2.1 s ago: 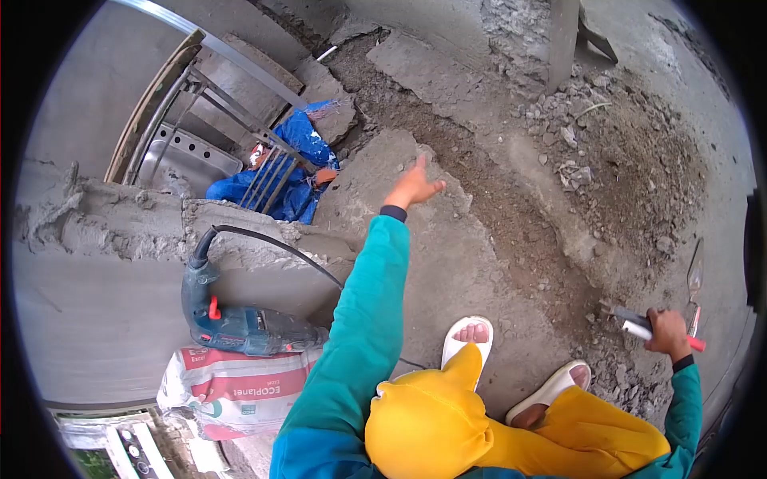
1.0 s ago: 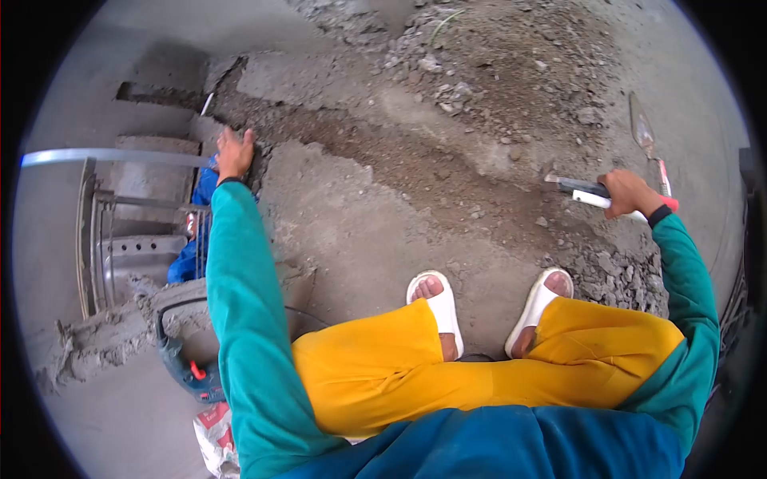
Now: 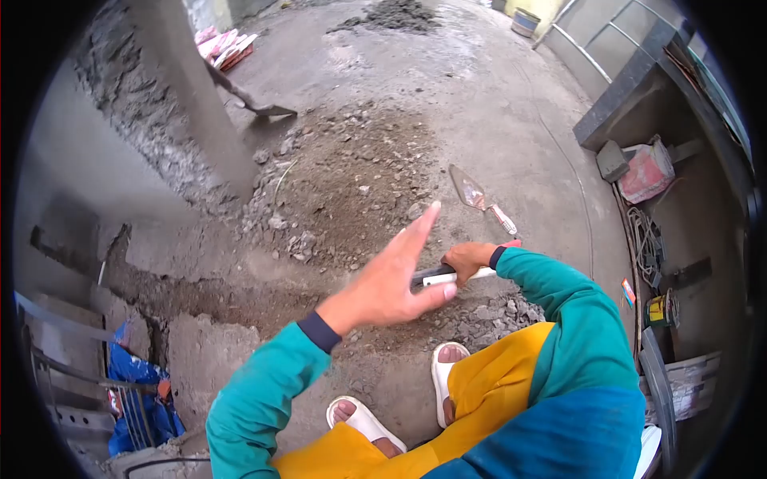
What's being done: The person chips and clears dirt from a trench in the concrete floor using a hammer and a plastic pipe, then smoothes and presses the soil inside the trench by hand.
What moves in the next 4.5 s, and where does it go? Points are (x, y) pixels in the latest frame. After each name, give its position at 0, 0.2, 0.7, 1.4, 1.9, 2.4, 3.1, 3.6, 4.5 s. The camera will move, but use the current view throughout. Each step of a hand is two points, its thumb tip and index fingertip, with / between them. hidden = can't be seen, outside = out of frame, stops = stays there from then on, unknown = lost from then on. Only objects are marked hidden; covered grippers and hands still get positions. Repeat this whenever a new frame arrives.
left hand: (449, 291)/(434, 215) (366, 266)/(360, 238) (231, 292)/(226, 276) (230, 287)/(227, 274) (364, 300)/(387, 275) (406, 332)/(424, 296) (243, 287)/(235, 255) (214, 297)/(194, 273) (212, 304)/(194, 279)

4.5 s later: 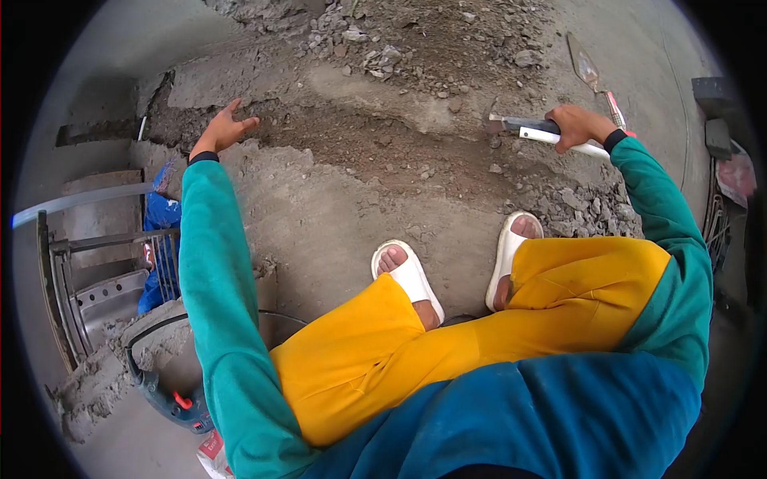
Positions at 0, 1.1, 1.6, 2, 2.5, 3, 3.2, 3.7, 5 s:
left hand: (256, 122)/(238, 98) (231, 139)/(202, 139) (241, 129)/(212, 133) (377, 172)/(363, 142) (411, 209)/(404, 174) unknown

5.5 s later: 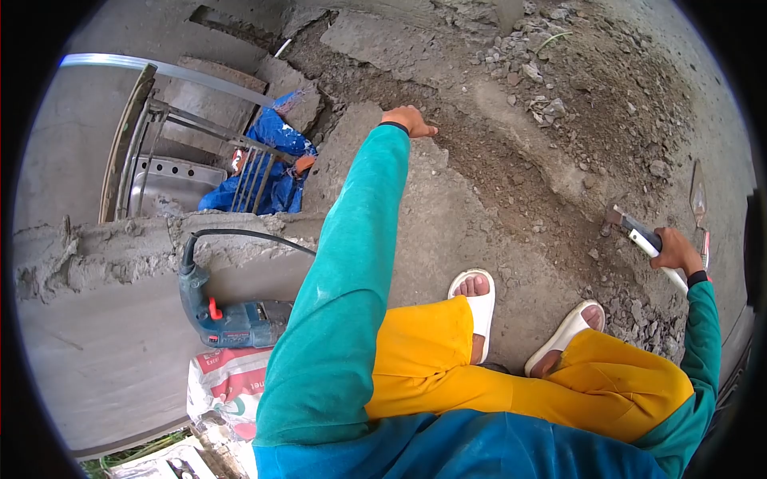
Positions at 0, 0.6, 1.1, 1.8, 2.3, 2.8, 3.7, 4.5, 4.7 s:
claw hammer with black and red handle: (654, 239) (653, 240) (654, 240) (654, 241) (655, 241) (586, 172) (599, 193) (601, 192) (595, 183)
white plastic pipe with nail: (659, 257) (659, 258) (660, 259) (659, 258) (659, 257) (570, 203) (531, 244) (512, 204) (511, 204)
left hand: (435, 131)/(411, 117) (421, 127)/(397, 103) (420, 130)/(401, 105) (423, 132)/(404, 106) (445, 141)/(437, 114) (583, 253)/(570, 216) (532, 252)/(527, 250) (510, 205)/(505, 213) (512, 206)/(505, 217)
right hand: (656, 265)/(659, 245) (655, 265)/(659, 247) (656, 266)/(659, 248) (655, 266)/(658, 247) (654, 266)/(657, 247) (561, 188)/(575, 182) (597, 206)/(602, 193) (601, 205)/(603, 188) (595, 194)/(594, 169)

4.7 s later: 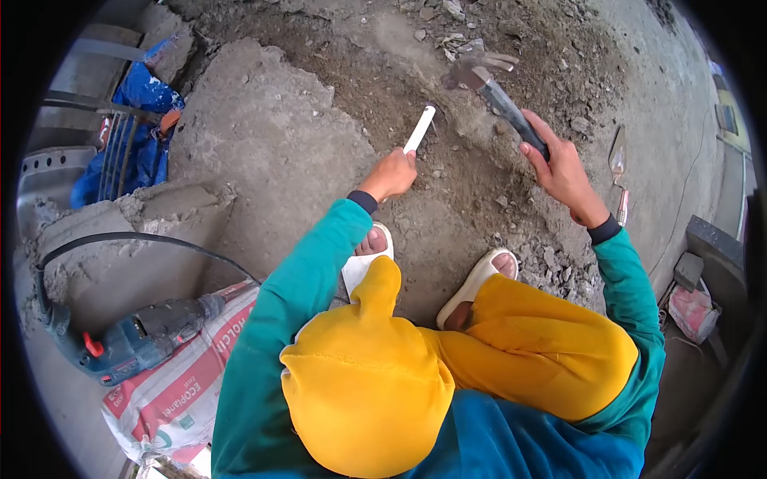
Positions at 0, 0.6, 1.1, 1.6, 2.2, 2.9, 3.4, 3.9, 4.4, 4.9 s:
claw hammer with black and red handle: (526, 134) (485, 108) (521, 130) (471, 116) (506, 121) (483, 157) (521, 122) (504, 164) (480, 143) (507, 150)
white plastic pipe with nail: (410, 148) (414, 166) (418, 148) (431, 153) (431, 201) (446, 192) (446, 183) (449, 187) (458, 187) (461, 225)
left hand: (413, 151)/(402, 163) (417, 168)/(402, 186) (421, 154)/(414, 162) (436, 158)/(423, 164) (433, 210)/(424, 216) (451, 193)/(441, 201) (452, 191)/(443, 196) (459, 193)/(453, 201) (463, 191)/(454, 197) (464, 215)/(458, 226)
right hand: (525, 146)/(527, 118) (485, 127)/(480, 95) (522, 145)/(518, 109) (480, 128)/(465, 99) (505, 131)/(503, 103) (490, 156)/(481, 131) (517, 132)/(516, 96) (508, 174)/(500, 152) (487, 150)/(475, 127) (511, 161)/(502, 134)

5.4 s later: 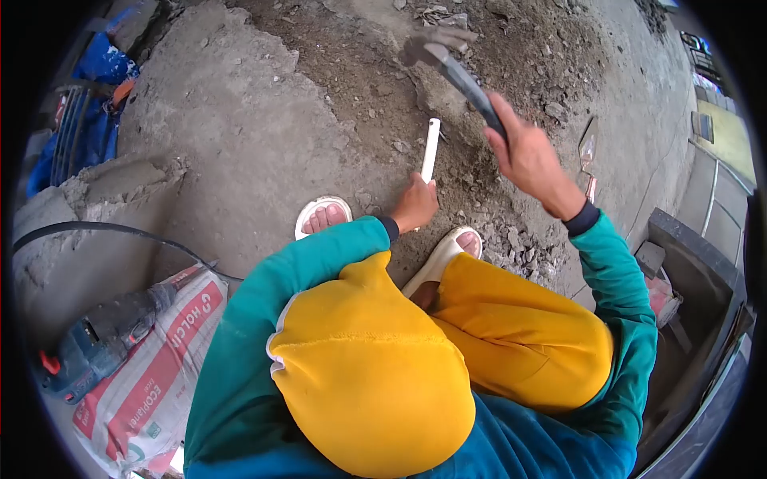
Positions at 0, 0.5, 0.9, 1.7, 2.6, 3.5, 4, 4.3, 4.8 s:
claw hammer with black and red handle: (495, 123) (532, 139) (517, 144) (542, 166) (613, 265) (569, 217) (548, 211) (536, 201) (518, 215)
white plastic pipe with nail: (428, 171) (428, 176) (447, 187) (458, 205) (514, 145) (474, 223) (470, 219) (463, 217) (465, 237)
left hand: (433, 181)/(419, 182) (436, 193)/(424, 194) (454, 196)/(441, 199) (460, 212)/(456, 221) (512, 154)/(490, 154) (478, 233)/(466, 233) (478, 227)/(466, 228) (467, 221)/(460, 226) (468, 233)/(468, 244)
right hand: (491, 135)/(492, 101) (527, 151)/(529, 118) (511, 156)/(515, 119) (542, 179)/(545, 155) (606, 271)/(615, 255) (564, 228)/(571, 203) (543, 231)/(545, 202) (536, 213)/(541, 186) (521, 225)/(519, 200)

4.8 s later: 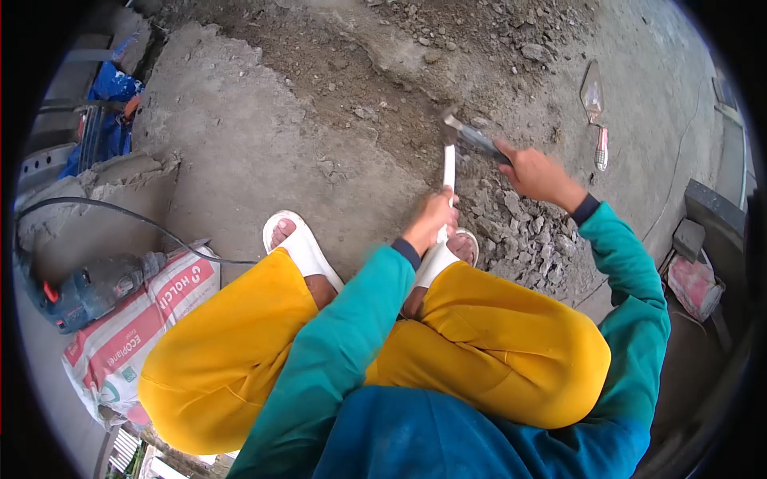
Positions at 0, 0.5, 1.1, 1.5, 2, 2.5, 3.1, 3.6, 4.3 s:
claw hammer with black and red handle: (501, 156) (515, 124) (485, 104) (503, 132) (464, 112) (457, 82) (435, 74) (399, 38) (299, 13)
white plastic pipe with nail: (448, 192) (445, 172) (446, 170) (472, 218) (405, 169) (307, 121) (307, 124) (319, 124) (257, 67)
left hand: (450, 186)/(454, 200) (447, 179)/(450, 189) (449, 182)/(449, 195) (471, 218)/(469, 236) (406, 173)/(402, 186) (316, 125)/(323, 148) (311, 121)/(312, 149) (325, 117)/(326, 146) (261, 70)/(260, 85)
right hand: (507, 168)/(500, 138) (518, 141)/(515, 100) (486, 121)/(473, 82) (508, 137)/(493, 109) (467, 123)/(462, 85) (459, 94)/(452, 63) (433, 83)/(427, 54) (397, 43)/(386, 20) (289, 15)/outside

